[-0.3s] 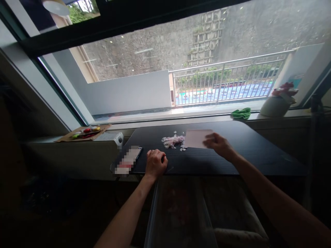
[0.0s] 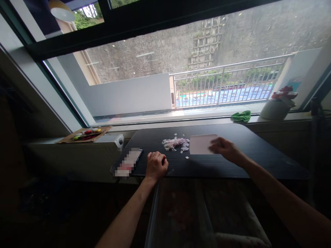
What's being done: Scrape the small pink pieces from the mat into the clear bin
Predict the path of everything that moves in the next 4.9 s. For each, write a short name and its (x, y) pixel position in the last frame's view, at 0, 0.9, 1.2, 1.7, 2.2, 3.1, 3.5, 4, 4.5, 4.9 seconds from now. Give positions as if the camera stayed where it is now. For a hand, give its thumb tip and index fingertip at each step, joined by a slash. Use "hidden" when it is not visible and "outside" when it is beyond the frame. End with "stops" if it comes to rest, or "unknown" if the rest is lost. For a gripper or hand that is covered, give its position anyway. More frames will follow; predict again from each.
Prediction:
white plastic scraper: (203, 145) (200, 144) (194, 141) (198, 149) (201, 151) (203, 152) (202, 152) (198, 158) (198, 158) (200, 157)
left hand: (165, 160)/(166, 161) (165, 160)/(166, 161) (165, 160)/(166, 161) (165, 160)/(166, 161) (183, 166)/(185, 162) (180, 165)/(180, 167) (169, 163)/(171, 164) (170, 171)/(171, 167) stops
right hand: (208, 147)/(209, 144) (204, 146)/(205, 143) (200, 144)/(199, 141) (207, 151)/(206, 149) (208, 154)/(208, 153) (209, 155)/(209, 154) (208, 156)/(208, 154) (203, 161)/(203, 158) (203, 161)/(204, 157) (207, 160)/(208, 156)

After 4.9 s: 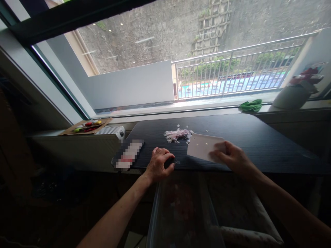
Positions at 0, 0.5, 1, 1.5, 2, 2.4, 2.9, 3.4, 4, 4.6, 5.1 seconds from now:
white plastic scraper: (205, 148) (196, 152) (196, 156) (198, 160) (196, 156) (199, 153) (209, 147) (207, 143) (202, 154) (208, 137) (205, 138)
left hand: (172, 165)/(174, 159) (174, 170)/(173, 163) (173, 170)/(173, 164) (173, 174)/(173, 170) (171, 170)/(172, 169) (169, 170)/(170, 168) (174, 155)/(175, 155) stops
right hand: (213, 151)/(213, 148) (203, 156)/(204, 152) (203, 159)/(202, 154) (205, 162)/(203, 157) (203, 159)/(203, 156) (208, 155)/(207, 152) (217, 149)/(217, 146) (213, 149)/(214, 145) (208, 157)/(207, 152) (217, 141)/(216, 138) (216, 141)/(214, 138)

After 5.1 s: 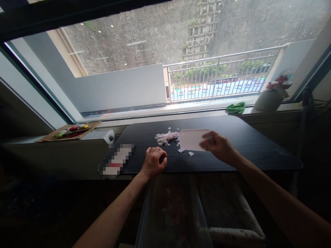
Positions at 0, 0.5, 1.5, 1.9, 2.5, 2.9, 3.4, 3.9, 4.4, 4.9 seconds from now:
white plastic scraper: (194, 140) (202, 142) (211, 141) (211, 141) (211, 141) (211, 141) (212, 142) (211, 142) (212, 142) (204, 144)
left hand: (165, 158)/(166, 158) (165, 158)/(166, 158) (192, 152)/(188, 155) (189, 151)/(188, 155) (185, 149)/(185, 151) (177, 148)/(177, 150) (178, 150)/(178, 148) (175, 159)/(180, 160) (184, 152)/(187, 152) (165, 154)/(167, 154)
right hand: (204, 143)/(203, 139) (209, 144)/(209, 141) (220, 145)/(220, 143) (218, 145)/(219, 143) (218, 145)/(219, 143) (218, 145)/(219, 144) (218, 145)/(220, 144) (218, 145)/(219, 143) (218, 145)/(219, 144) (212, 147)/(212, 143)

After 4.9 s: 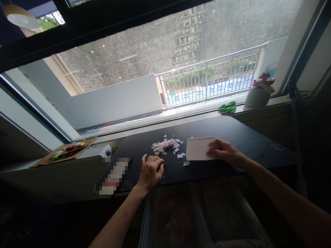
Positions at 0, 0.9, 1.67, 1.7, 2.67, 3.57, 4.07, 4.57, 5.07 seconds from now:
white plastic scraper: (201, 149) (205, 152) (214, 158) (215, 158) hidden (241, 158) (237, 164) (233, 167) (196, 152)
right hand: (209, 151)/(209, 147) (211, 154)/(209, 148) (222, 157)/(219, 153) (222, 157)/(219, 153) unknown

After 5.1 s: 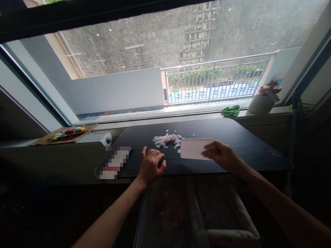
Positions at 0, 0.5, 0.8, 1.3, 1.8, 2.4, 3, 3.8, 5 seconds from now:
white plastic scraper: (197, 149) (202, 142) (204, 142) (203, 142) (204, 142) (204, 142) (196, 140) (195, 137) (168, 147)
left hand: (164, 161)/(165, 158) (179, 155)/(179, 155) (176, 155)/(177, 157) (164, 147)/(166, 145) (171, 150)/(170, 149) (170, 147)/(171, 145) (152, 159)/(155, 153) (153, 159)/(156, 153) (146, 159)/(151, 150)
right hand: (203, 151)/(203, 148) (208, 145)/(208, 144) (208, 145)/(209, 144) (208, 145)/(210, 145) (209, 145)/(210, 145) (208, 146)/(208, 145) (199, 144)/(201, 141) (198, 140)/(201, 137) (173, 147)/(172, 145)

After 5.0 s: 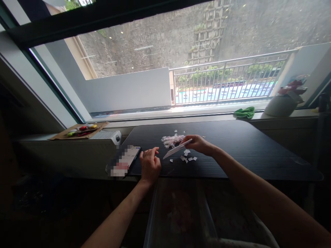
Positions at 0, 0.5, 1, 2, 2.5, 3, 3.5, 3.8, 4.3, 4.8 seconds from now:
white plastic scraper: (177, 148) (193, 147) (208, 145) (194, 135) (203, 137) (213, 142) (232, 150) (239, 150) (229, 152) (232, 162)
left hand: (155, 158)/(160, 150) (155, 157)/(159, 150) (156, 158)/(160, 150) (157, 158)/(160, 151) (158, 159)/(161, 151) (157, 159)/(161, 151) (157, 158)/(160, 151) (157, 158)/(160, 151) (168, 161)/(171, 155) (199, 178)/(199, 158)

